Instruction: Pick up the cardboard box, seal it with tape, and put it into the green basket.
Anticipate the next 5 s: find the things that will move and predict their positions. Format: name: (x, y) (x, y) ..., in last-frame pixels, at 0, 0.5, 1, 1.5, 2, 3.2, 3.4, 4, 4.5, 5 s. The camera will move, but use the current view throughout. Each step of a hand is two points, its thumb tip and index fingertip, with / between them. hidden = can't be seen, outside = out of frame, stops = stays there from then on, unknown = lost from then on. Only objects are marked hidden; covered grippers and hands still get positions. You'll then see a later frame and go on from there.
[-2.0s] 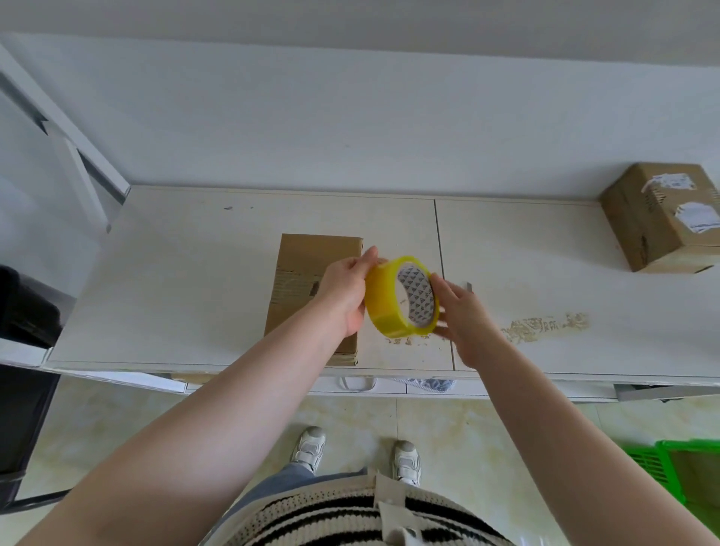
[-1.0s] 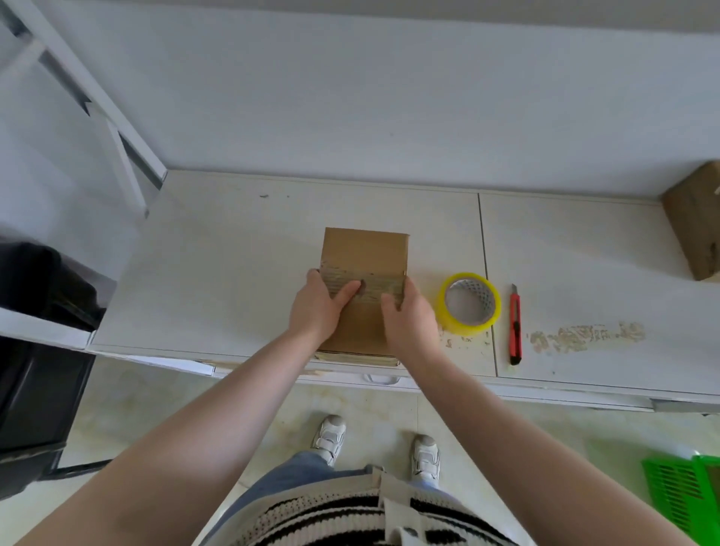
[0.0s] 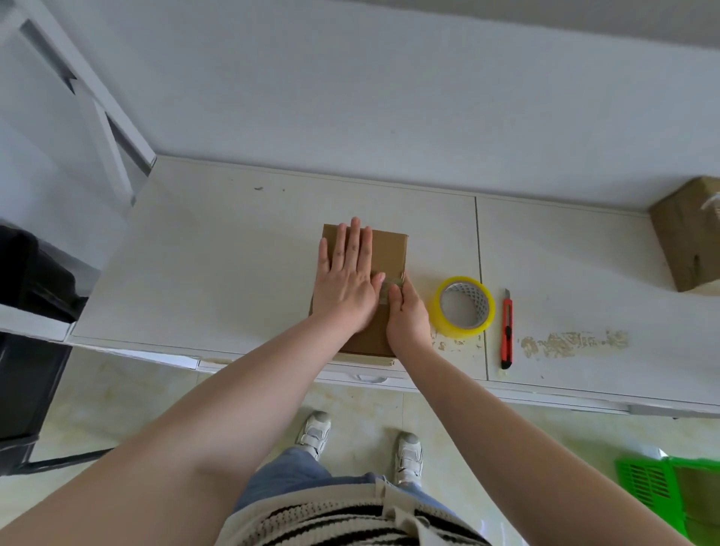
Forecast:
cardboard box with white labels: (362, 293) (356, 291) (373, 300) (371, 311) (519, 347) outside outside outside outside outside
left hand: (380, 268)/(362, 225) (389, 251)/(322, 233) (388, 262)/(371, 217) (396, 262)/(362, 223) (467, 298)/(422, 241) outside outside outside outside outside
right hand: (398, 285)/(405, 267) (388, 293)/(381, 263) (398, 286)/(412, 261) (403, 269)/(390, 263) (517, 313)/(507, 295) outside outside outside outside outside

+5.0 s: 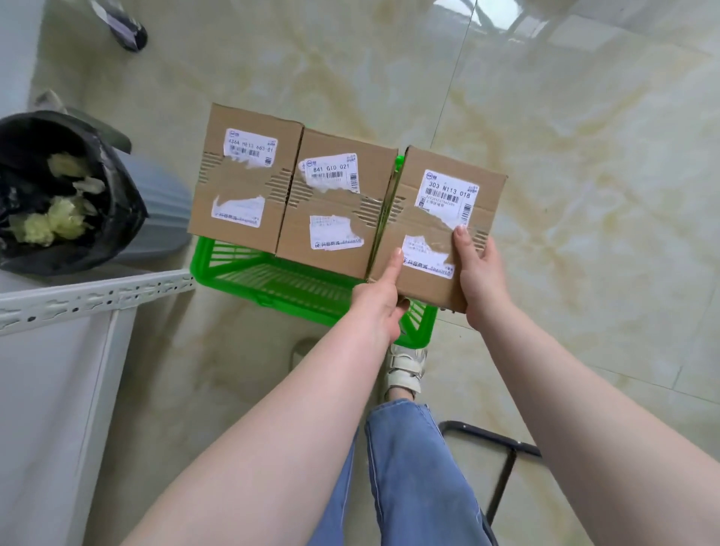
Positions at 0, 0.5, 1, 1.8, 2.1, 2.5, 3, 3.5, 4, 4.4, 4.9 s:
cardboard box with white labels: (439, 229) (428, 229) (429, 230) (427, 229) (428, 230) (428, 230) (429, 231) (419, 238) (419, 238) hidden hidden
left hand: (407, 250)/(399, 276) (396, 254)/(393, 278) (398, 246)/(395, 270) (393, 246)/(394, 266) (401, 240)/(392, 264) (405, 239)/(386, 269) (392, 257)/(372, 288) (163, 318)/(209, 320) unknown
right hand: (454, 225)/(453, 229) (440, 225)/(450, 228) (427, 237)/(452, 236) (425, 229)/(457, 232) (425, 231)/(469, 230) (423, 235)/(467, 232) (433, 236)/(494, 237) (202, 298)/(240, 303) unknown

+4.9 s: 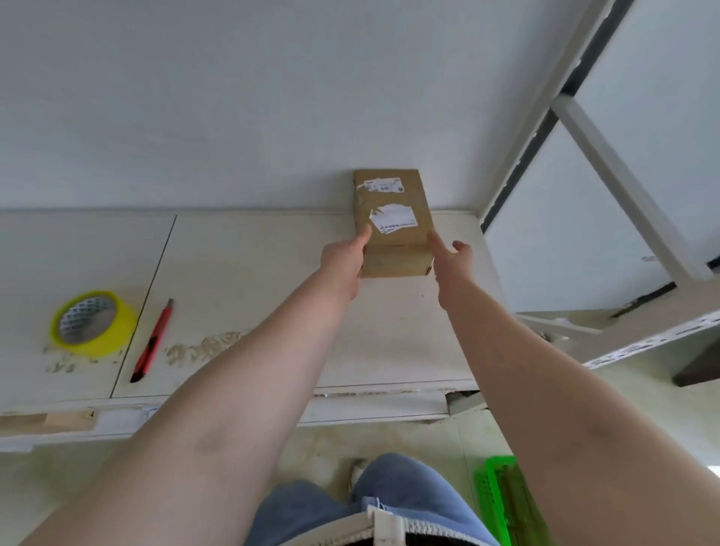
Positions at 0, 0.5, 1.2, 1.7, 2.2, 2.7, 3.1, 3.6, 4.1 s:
yellow tape roll: (93, 324) (93, 324) (93, 324) (93, 324) (93, 324) (93, 324) (93, 324) (93, 324) (85, 309)
cardboard box with a hole: (393, 222) (364, 222) outside outside outside outside outside outside outside
left hand: (370, 225)/(359, 251) (353, 218)/(313, 251) outside outside outside outside outside outside outside
right hand: (431, 228)/(454, 241) (394, 237)/(403, 249) outside/(71, 307) outside outside outside outside outside/(10, 301) (44, 315)/(56, 305)

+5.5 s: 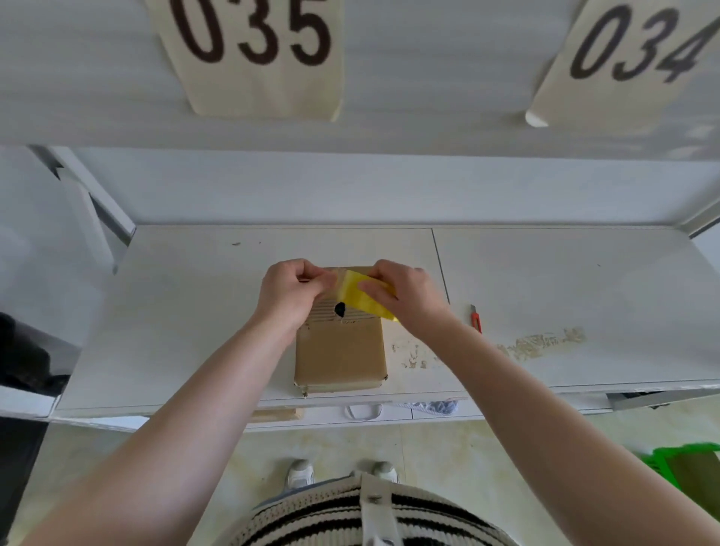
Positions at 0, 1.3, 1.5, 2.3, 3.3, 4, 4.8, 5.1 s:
yellow tape roll: (367, 295) (395, 315) (395, 310) (385, 305) (409, 307) (409, 309) (416, 324) (415, 325)
left hand: (335, 275)/(328, 281) (321, 300)/(325, 276) (307, 285)/(321, 272) (326, 278)/(322, 279) (294, 304)/(293, 310) (298, 300)/(296, 324) (300, 298)/(297, 320) (342, 287)/(321, 252)
right hand: (363, 281)/(372, 284) (359, 280)/(362, 286) (359, 275)/(360, 278) (350, 278)/(351, 278) (361, 286)/(386, 288) (364, 285)/(390, 287) (374, 303)/(402, 313) (375, 304)/(405, 314)

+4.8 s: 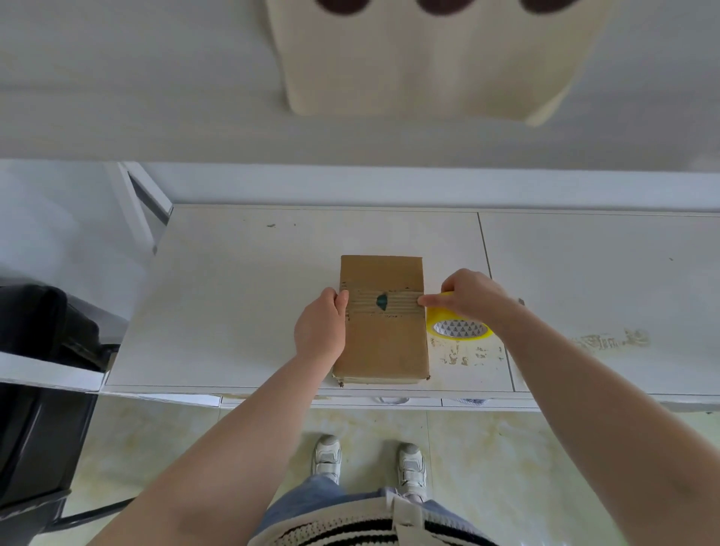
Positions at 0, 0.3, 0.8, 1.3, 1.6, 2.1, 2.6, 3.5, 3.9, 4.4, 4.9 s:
yellow tape roll: (460, 319) (459, 320) (460, 320) (457, 322) (465, 323) (397, 301) (391, 294) (430, 302) (424, 317) (416, 319) (365, 305)
cardboard box with a hole: (381, 319) (381, 319) (381, 319) (371, 317) (366, 316) (335, 313) (360, 319) (352, 318) (351, 319) (349, 319) (311, 317)
left hand: (339, 288)/(335, 310) (384, 278)/(362, 240) (406, 279)/(382, 243) (418, 290)/(382, 247) (417, 302)/(368, 244) (352, 280)/(306, 251) (350, 289)/(327, 269) (332, 291)/(320, 269) (358, 264)/(324, 225) (377, 282)/(335, 240) (320, 277)/(287, 242)
right hand: (418, 296)/(447, 308) (419, 298)/(451, 310) (418, 298)/(454, 309) (426, 290)/(457, 309) (423, 288)/(448, 296) (355, 264)/(387, 276) (347, 261)/(382, 275) (381, 290)/(418, 291) (382, 296)/(412, 303) (378, 292)/(412, 306) (338, 268)/(363, 288)

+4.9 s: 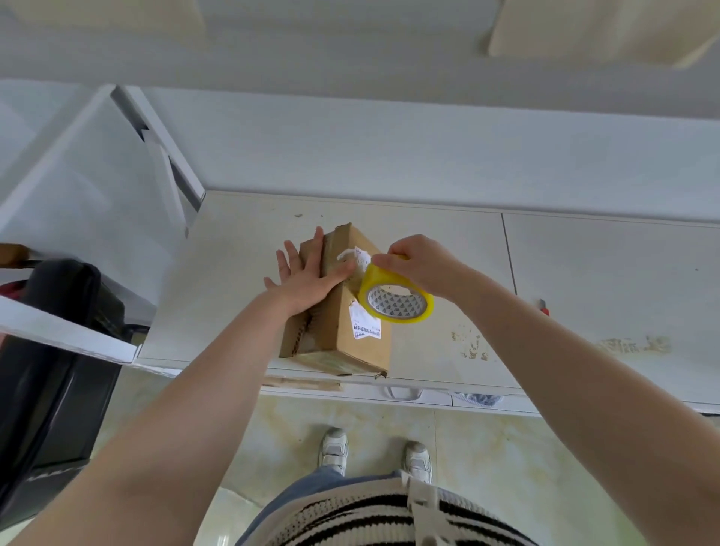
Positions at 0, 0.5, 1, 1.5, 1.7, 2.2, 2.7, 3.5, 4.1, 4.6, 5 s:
yellow tape roll: (395, 292) (417, 283) (464, 287) (443, 307) (437, 311) (436, 312) (399, 297) (423, 279) (409, 281) (445, 303) (442, 310)
cardboard box with a hole: (338, 303) (377, 308) (371, 310) (361, 311) (360, 311) (364, 311) (330, 303) (375, 307) stops
left hand: (353, 262)/(319, 229) (376, 271)/(346, 241) (356, 280)/(331, 255) (336, 289)/(321, 269) (340, 290)/(315, 259) (393, 282)/(357, 240) (345, 275)/(315, 232) (380, 272)/(336, 247) (365, 282)/(346, 256) (349, 284)/(330, 267) (368, 276)/(327, 239)
right hand: (371, 254)/(393, 276) (388, 255)/(416, 266) (416, 266)/(454, 271) (408, 287)/(431, 293) (402, 289)/(427, 296) (402, 288)/(426, 297) (364, 266)/(387, 283) (379, 256)/(408, 259) (368, 257)/(414, 258) (398, 279)/(433, 286) (401, 283)/(429, 297)

